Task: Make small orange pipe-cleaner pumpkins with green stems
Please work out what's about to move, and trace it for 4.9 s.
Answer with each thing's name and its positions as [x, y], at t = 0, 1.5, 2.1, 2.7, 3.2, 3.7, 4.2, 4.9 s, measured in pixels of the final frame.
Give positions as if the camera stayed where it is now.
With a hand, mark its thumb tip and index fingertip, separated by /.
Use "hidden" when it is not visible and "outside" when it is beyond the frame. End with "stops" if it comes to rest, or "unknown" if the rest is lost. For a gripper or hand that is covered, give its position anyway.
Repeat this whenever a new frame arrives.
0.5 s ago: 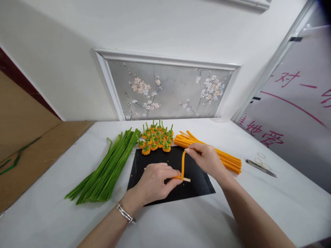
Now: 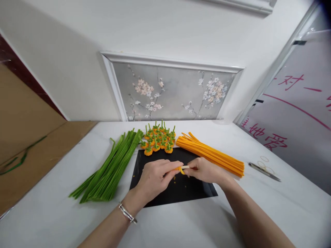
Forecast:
orange pipe cleaner: [180, 169] [183, 171] [177, 168] [181, 170] [181, 169] [179, 169] [175, 170] [172, 164]
thin wooden stick: [169, 169] [170, 173] [161, 165] [164, 170] [166, 170] [163, 169] [163, 169] [156, 165]
left hand: [176, 170]/[182, 165] [179, 175]/[181, 180] [172, 165]/[178, 160] [173, 172]/[181, 170] [179, 171]/[182, 172] [177, 168]/[181, 167] [176, 169]/[179, 172] [168, 162]/[172, 161]
right hand: [187, 171]/[192, 178] [185, 161]/[192, 170] [184, 180]/[194, 188] [188, 164]/[185, 169] [187, 166]/[192, 176] [184, 165]/[188, 173] [183, 167]/[186, 177] [184, 171]/[185, 181]

